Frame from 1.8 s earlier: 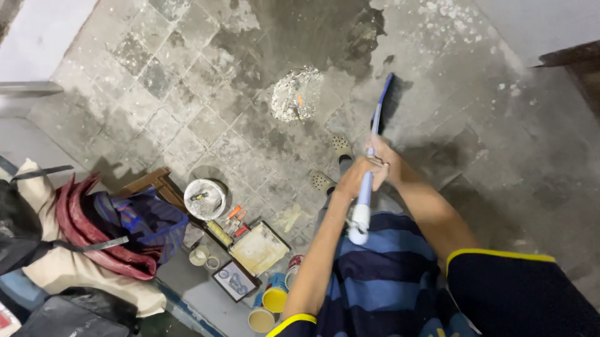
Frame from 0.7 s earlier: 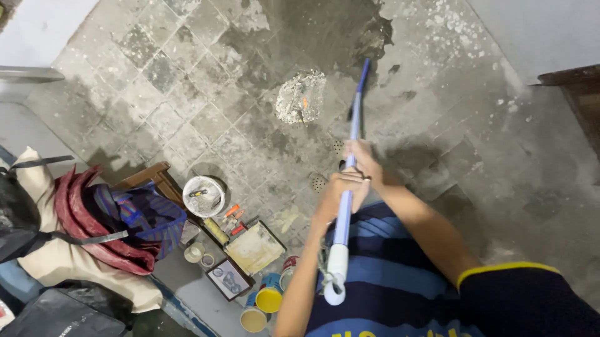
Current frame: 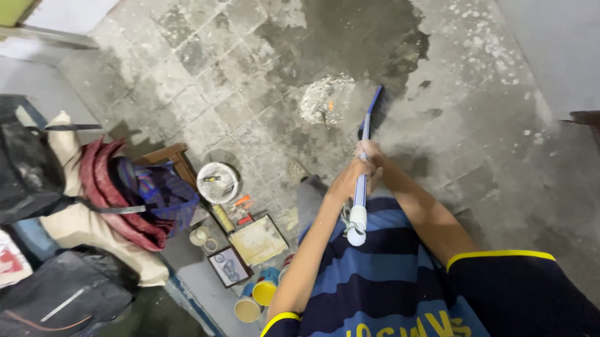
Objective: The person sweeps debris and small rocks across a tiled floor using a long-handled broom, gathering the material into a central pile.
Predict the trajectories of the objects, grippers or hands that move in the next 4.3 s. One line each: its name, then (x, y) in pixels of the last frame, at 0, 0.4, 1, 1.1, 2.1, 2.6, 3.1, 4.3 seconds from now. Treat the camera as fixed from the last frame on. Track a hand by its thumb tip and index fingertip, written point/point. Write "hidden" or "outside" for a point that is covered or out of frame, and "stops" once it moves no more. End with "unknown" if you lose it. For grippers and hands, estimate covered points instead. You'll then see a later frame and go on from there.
long-handled blue broom: (365, 140) (338, 109) (344, 126) (333, 116) (412, 156) (487, 244) (523, 336) outside
left hand: (381, 172)/(368, 181) (339, 142)/(330, 149) (341, 163)/(330, 166) (324, 148)/(316, 152) (403, 200)/(387, 194) (472, 286)/(485, 284) outside outside
right hand: (355, 139)/(356, 143) (333, 117)/(333, 124) (342, 137)/(341, 142) (328, 126)/(328, 131) (398, 152)/(396, 157) (459, 220)/(453, 220) (498, 297)/(490, 293) outside

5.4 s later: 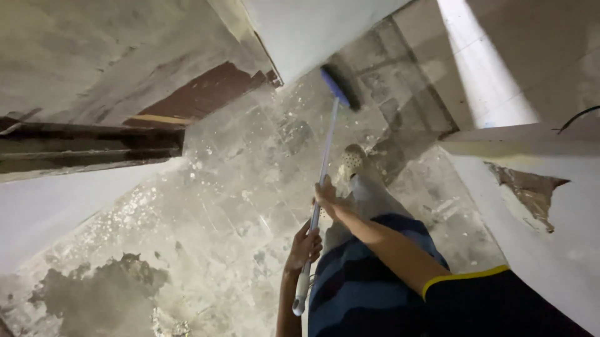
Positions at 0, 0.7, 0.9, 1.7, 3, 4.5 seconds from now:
long-handled blue broom: (323, 173) (391, 133) (367, 157) (324, 239) (295, 281) (293, 328)
left hand: (317, 230)/(319, 220) (383, 173)/(386, 177) (369, 207)/(372, 205) (357, 329)/(333, 312) outside outside
right hand: (316, 183)/(322, 175) (379, 139)/(386, 130) (359, 167)/(365, 155) (322, 235)/(324, 237) (299, 281)/(299, 284) (301, 321)/(304, 323)

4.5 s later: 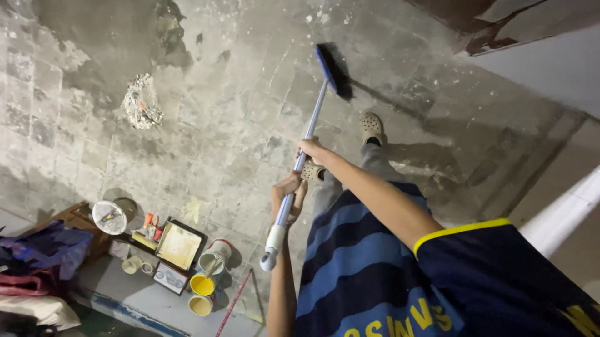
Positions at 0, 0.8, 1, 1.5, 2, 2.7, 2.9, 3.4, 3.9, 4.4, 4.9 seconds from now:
long-handled blue broom: (308, 137) (376, 98) (331, 99) (266, 115) (326, 70) (276, 102) (243, 116) (248, 100) (255, 92) (165, 107) (151, 89)
left hand: (306, 181)/(300, 190) (386, 148)/(387, 139) (344, 148)/(339, 148) (281, 155)/(274, 162) (327, 113)/(319, 116) (276, 140)/(265, 137) (237, 151)/(227, 151) (234, 139)/(227, 145) (250, 136)/(248, 128) (150, 143)/(146, 143) (121, 126)/(117, 124)
right hand: (299, 144)/(299, 147) (369, 109)/(371, 114) (330, 112)/(331, 117) (274, 121)/(276, 125) (327, 81)/(329, 86) (282, 115)/(282, 119) (255, 125)/(254, 130) (261, 108)/(263, 112) (268, 104)/(268, 107) (187, 121)/(187, 122) (184, 101)/(186, 104)

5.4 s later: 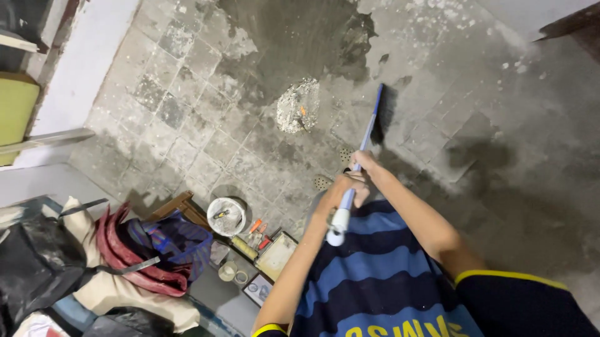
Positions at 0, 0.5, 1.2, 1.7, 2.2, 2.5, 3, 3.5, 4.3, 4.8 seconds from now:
long-handled blue broom: (364, 147) (309, 139) (387, 153) (336, 135) (361, 126) (368, 126) (325, 141) (383, 148) (360, 142) (496, 187)
left hand: (361, 199)/(353, 198) (310, 189)/(301, 193) (391, 194)/(374, 200) (335, 177)/(326, 182) (356, 153)/(347, 165) (372, 159)/(363, 169) (321, 169)/(319, 182) (393, 197)/(379, 198) (385, 193)/(371, 203) (481, 236)/(498, 233)
right hand: (352, 157)/(352, 159) (302, 152)/(302, 155) (376, 161)/(383, 164) (326, 145)/(327, 147) (348, 134)/(352, 138) (358, 131)/(358, 135) (316, 145)/(316, 146) (373, 157)/(373, 158) (350, 140)/(354, 147) (460, 173)/(457, 177)

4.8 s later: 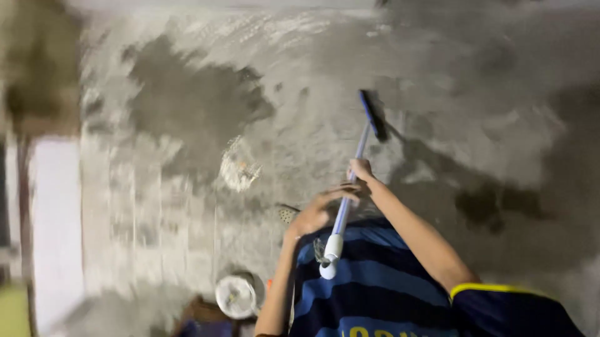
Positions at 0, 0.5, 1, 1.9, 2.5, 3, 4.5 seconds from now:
long-handled blue broom: (358, 157) (455, 172) (563, 154) outside outside outside outside
left hand: (340, 213)/(353, 199) (446, 210)/(442, 211) (544, 184)/(536, 187) outside outside outside outside
right hand: (349, 158)/(349, 162) (439, 164)/(433, 168) (526, 145)/(522, 151) outside outside outside outside

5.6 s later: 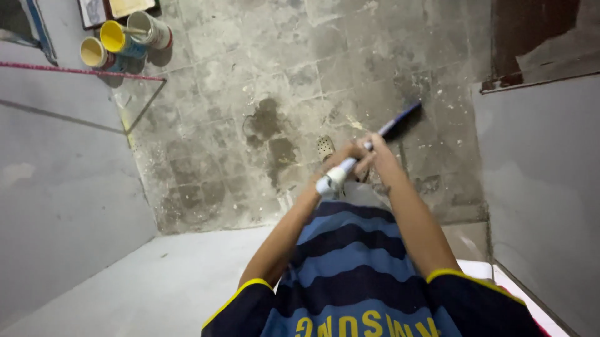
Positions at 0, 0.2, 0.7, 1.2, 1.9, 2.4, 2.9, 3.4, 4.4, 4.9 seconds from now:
long-handled blue broom: (368, 146) (344, 130) (374, 157) (329, 125) (363, 94) (356, 79) (347, 87) (310, 87) (343, 42) outside
left hand: (373, 161)/(362, 170) (343, 138)/(340, 147) (373, 167)/(360, 176) (336, 141)/(323, 151) (400, 130)/(385, 135) (346, 88)/(359, 94) (355, 106)/(360, 111) (312, 117)/(305, 92) (346, 47)/(336, 54) outside
right hand: (363, 130)/(364, 137) (341, 117)/(341, 122) (371, 145)/(372, 151) (326, 116)/(332, 119) (357, 108)/(365, 112) (347, 89)/(349, 93) (337, 92)/(338, 99) (301, 90)/(305, 96) (336, 39)/(331, 46) outside

